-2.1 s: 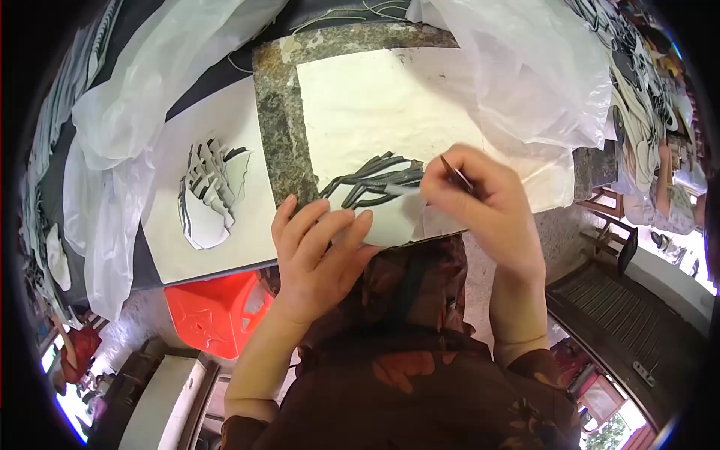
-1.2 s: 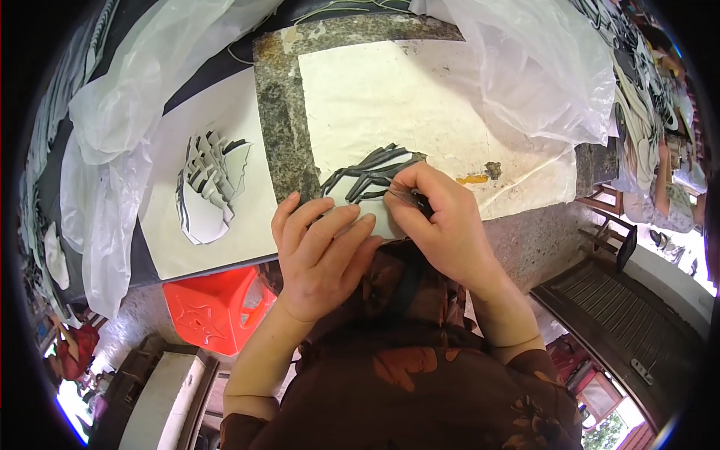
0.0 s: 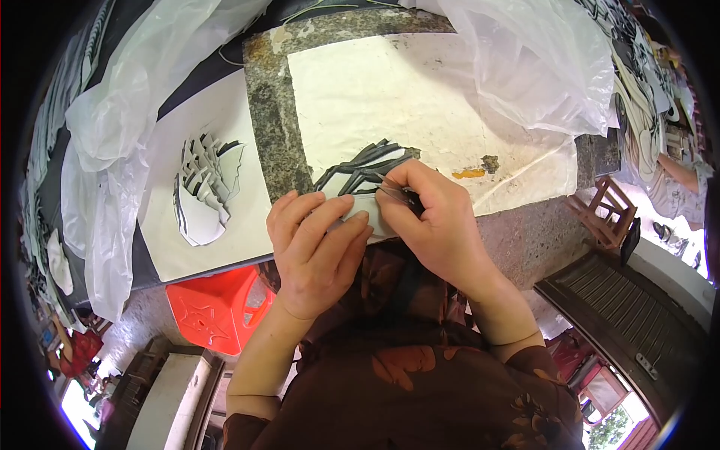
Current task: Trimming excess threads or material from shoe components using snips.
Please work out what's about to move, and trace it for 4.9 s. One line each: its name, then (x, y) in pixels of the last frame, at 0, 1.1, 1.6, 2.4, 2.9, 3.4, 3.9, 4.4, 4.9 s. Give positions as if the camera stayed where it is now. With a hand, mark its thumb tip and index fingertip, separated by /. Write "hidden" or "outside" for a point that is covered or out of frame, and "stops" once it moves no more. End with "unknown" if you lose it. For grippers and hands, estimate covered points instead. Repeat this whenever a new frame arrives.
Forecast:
black metal thread snips: (401, 195) (419, 188) (423, 189) (440, 162) (430, 160) (439, 158) (461, 178) (415, 172) (359, 167)
pale grey shoe panel with black trim: (367, 208) (383, 206) (387, 206) (391, 199) (390, 197) (386, 199) (400, 195) (366, 199) (342, 196)
thin white tape strip: (518, 172) hidden hidden (541, 151) (533, 151) (532, 156) (554, 178) (560, 151) (570, 139)
left hand: (360, 231)/(360, 217) (359, 225)/(367, 199) (361, 226)/(372, 200) (370, 233)/(393, 195) (359, 230)/(393, 190) (355, 227)/(373, 183) (362, 219)/(368, 190) (348, 205)/(339, 173) (334, 189)/(320, 172)
right hand: (388, 198)/(394, 191) (403, 190)/(411, 189) (407, 192)/(413, 188) (431, 171)/(433, 160) (422, 167)/(427, 160) (429, 170)/(426, 166) (428, 204)/(425, 167) (391, 190)/(387, 171) (369, 180)/(375, 167)

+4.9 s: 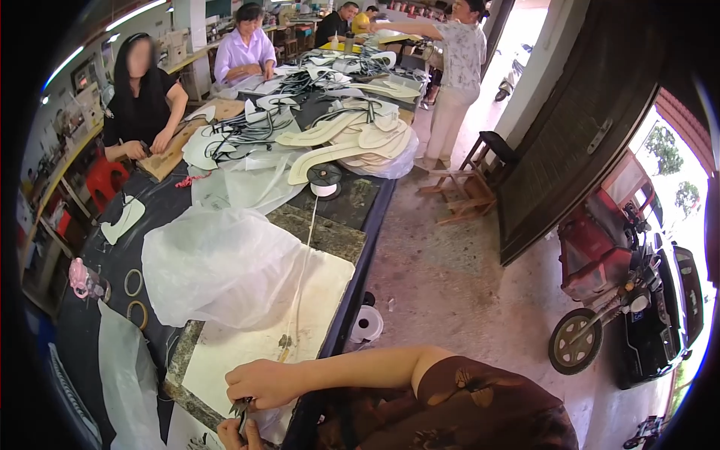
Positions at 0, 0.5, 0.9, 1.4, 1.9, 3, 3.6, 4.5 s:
black metal thread snips: (241, 406) (239, 393) (232, 391) (234, 395) (238, 392) (270, 398) (264, 398) (254, 404)
pale grey shoe panel with black trim: (254, 421) (260, 413) (263, 412) (258, 415) (260, 419) (275, 428) (276, 429) (281, 424)
thin white tape strip: (304, 264) (303, 270) (297, 265) (297, 274) (303, 277) (270, 321) (273, 323) (264, 336)
left hand: (251, 420)/(242, 418) (234, 425)/(244, 430) (237, 423)/(246, 424) (240, 419)/(249, 426) (246, 425)/(251, 432) (255, 423)/(255, 416) (252, 416)/(257, 415) (253, 415)/(251, 408)
right hand: (252, 406)/(245, 401) (252, 415)/(247, 407) (251, 419)/(232, 408) (255, 415)/(236, 411) (259, 412)/(242, 407) (281, 386)/(265, 386) (275, 396)/(267, 391) (255, 407)/(258, 402)

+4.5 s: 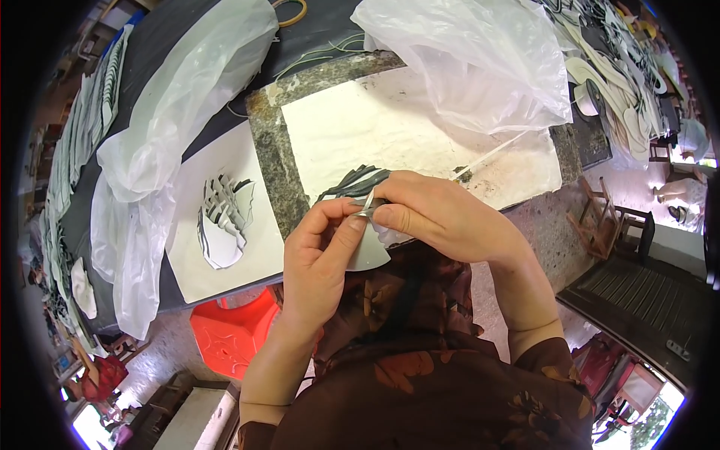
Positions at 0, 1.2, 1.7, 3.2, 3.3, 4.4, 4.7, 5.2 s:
black metal thread snips: (375, 207) (375, 268) (381, 276) (366, 208) (366, 207) (352, 200) (359, 197) (365, 195)
pale grey shoe panel with black trim: (366, 247) (221, 245) stops
pale grey shoe panel with black trim: (362, 189) (362, 189) (362, 189) (341, 225) (339, 224) (340, 223) (345, 222) (352, 221)
thin white tape strip: (487, 156) (461, 175) (484, 185) (460, 166) (458, 164) (466, 164) (469, 162) (472, 159)
left hand: (358, 219)/(361, 207) (292, 250)/(292, 217) (352, 249)/(352, 247) unknown
right hand: (381, 215)/(377, 206) (382, 267)/(357, 259) (382, 279)/(367, 266) (354, 213)/(364, 210) (354, 214)/(364, 212) (354, 208)/(364, 201) (361, 204)/(369, 199) (366, 202)/(374, 195)

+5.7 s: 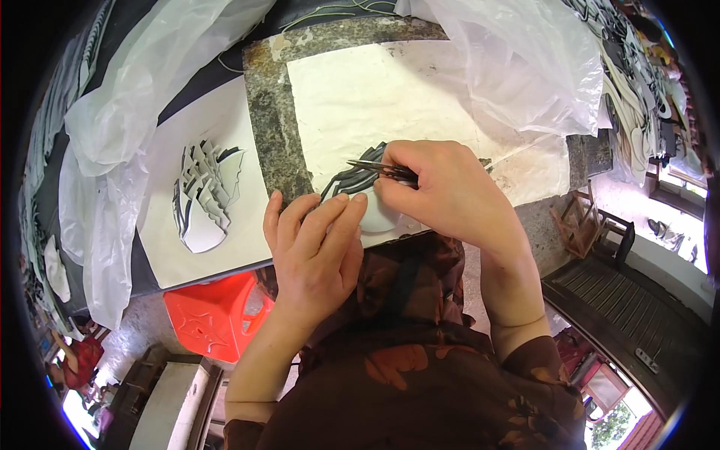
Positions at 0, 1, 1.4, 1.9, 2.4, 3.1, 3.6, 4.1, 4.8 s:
black metal thread snips: (386, 170) (407, 147) (411, 148) (431, 165) (440, 160) (419, 185) (409, 187) (405, 225) (400, 271)
pale grey shoe panel with black trim: (374, 207) (374, 200) (370, 199) (369, 199) (377, 200) (362, 239) (376, 241) (358, 241) (207, 227)
thin white tape strip: (512, 154) (520, 148) (517, 150) (526, 156) (535, 160) (534, 151) (536, 157) (530, 152) (518, 180)
left hand: (349, 229)/(358, 199) (357, 233)/(383, 189) (355, 233)/(378, 190) (346, 231)/(358, 182) (383, 202)/(378, 182) (384, 204)/(391, 186) (388, 204)/(394, 177) (362, 205)/(370, 179) (360, 248)/(369, 200)
right hand: (387, 181)/(396, 171) (405, 161)/(416, 156) (403, 163)/(414, 164) (405, 187)/(406, 167) (411, 192)/(409, 179) (429, 192)/(411, 168) (430, 188)/(418, 196) (423, 176)/(397, 181) (406, 266)/(384, 258)

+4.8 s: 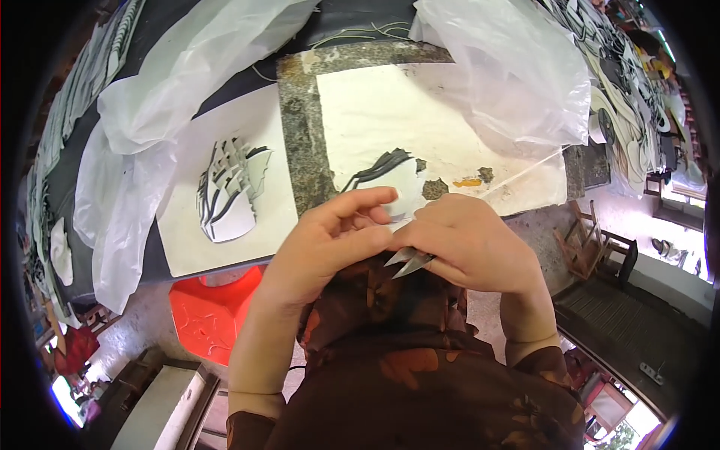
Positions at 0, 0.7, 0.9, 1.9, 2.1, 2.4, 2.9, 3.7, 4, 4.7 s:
black metal thread snips: (413, 259) (445, 200) (430, 187) (386, 175) (387, 177) (404, 168) (405, 166) (421, 156) (420, 151) (430, 146)
pale grey shoe panel with black trim: (389, 187) (389, 187) (389, 187) (370, 190) (371, 190) (383, 190) (386, 189) (398, 181) (400, 182) (408, 181)
thin white tape strip: (515, 178) (519, 167) (513, 162) (509, 158) (509, 158) (509, 155) (507, 155) (517, 149) stops
left hand: (380, 232)/(388, 195) (379, 237)/(379, 221) (371, 231)/(375, 211) (372, 225)/(373, 208) (373, 226)/(374, 210) (374, 227)/(376, 208) (374, 224)/(372, 199) (373, 225)/(379, 189) (373, 225)/(383, 187) (374, 224)/(396, 180)
right hand: (419, 255)/(399, 245) (408, 216)/(412, 212) (397, 193)/(399, 196) (387, 182)/(393, 182) (387, 184)/(394, 182) (398, 177)/(405, 174) (398, 173)/(406, 174) (414, 166)/(419, 163) (414, 162)/(420, 161) (422, 154)/(429, 159)

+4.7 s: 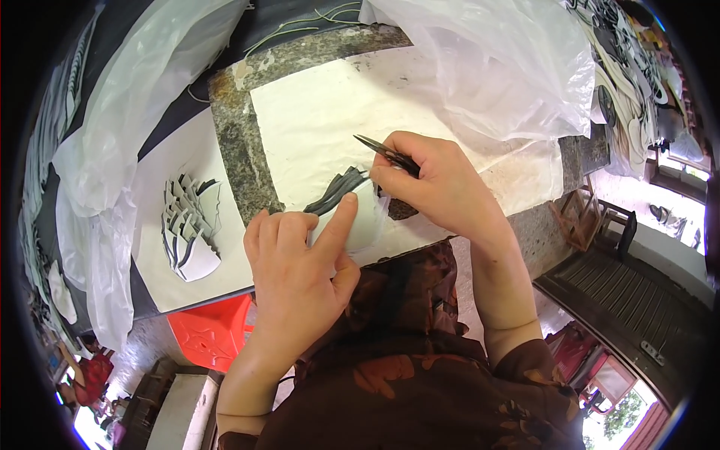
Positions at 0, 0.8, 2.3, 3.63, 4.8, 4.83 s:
black metal thread snips: (390, 155) (402, 176) (410, 164) (417, 171) (423, 205) (423, 220)
pale grey shoe panel with black trim: (356, 219) (351, 223) (353, 220) (355, 225) (336, 290) (335, 293)
thin white tape strip: (504, 156) (507, 163) (505, 152) (511, 165) (519, 167) (521, 169)
left hand: (333, 254)/(350, 205) (333, 254)/(322, 201) (335, 253)/(347, 210) (331, 252)/(324, 200) (355, 241)/(357, 232) (354, 244)/(357, 235)
right hand: (380, 169)/(391, 170) (380, 201)/(375, 175) (384, 183)/(394, 176) (386, 195)/(385, 181) (401, 214)/(372, 201) (405, 224)/(373, 214)

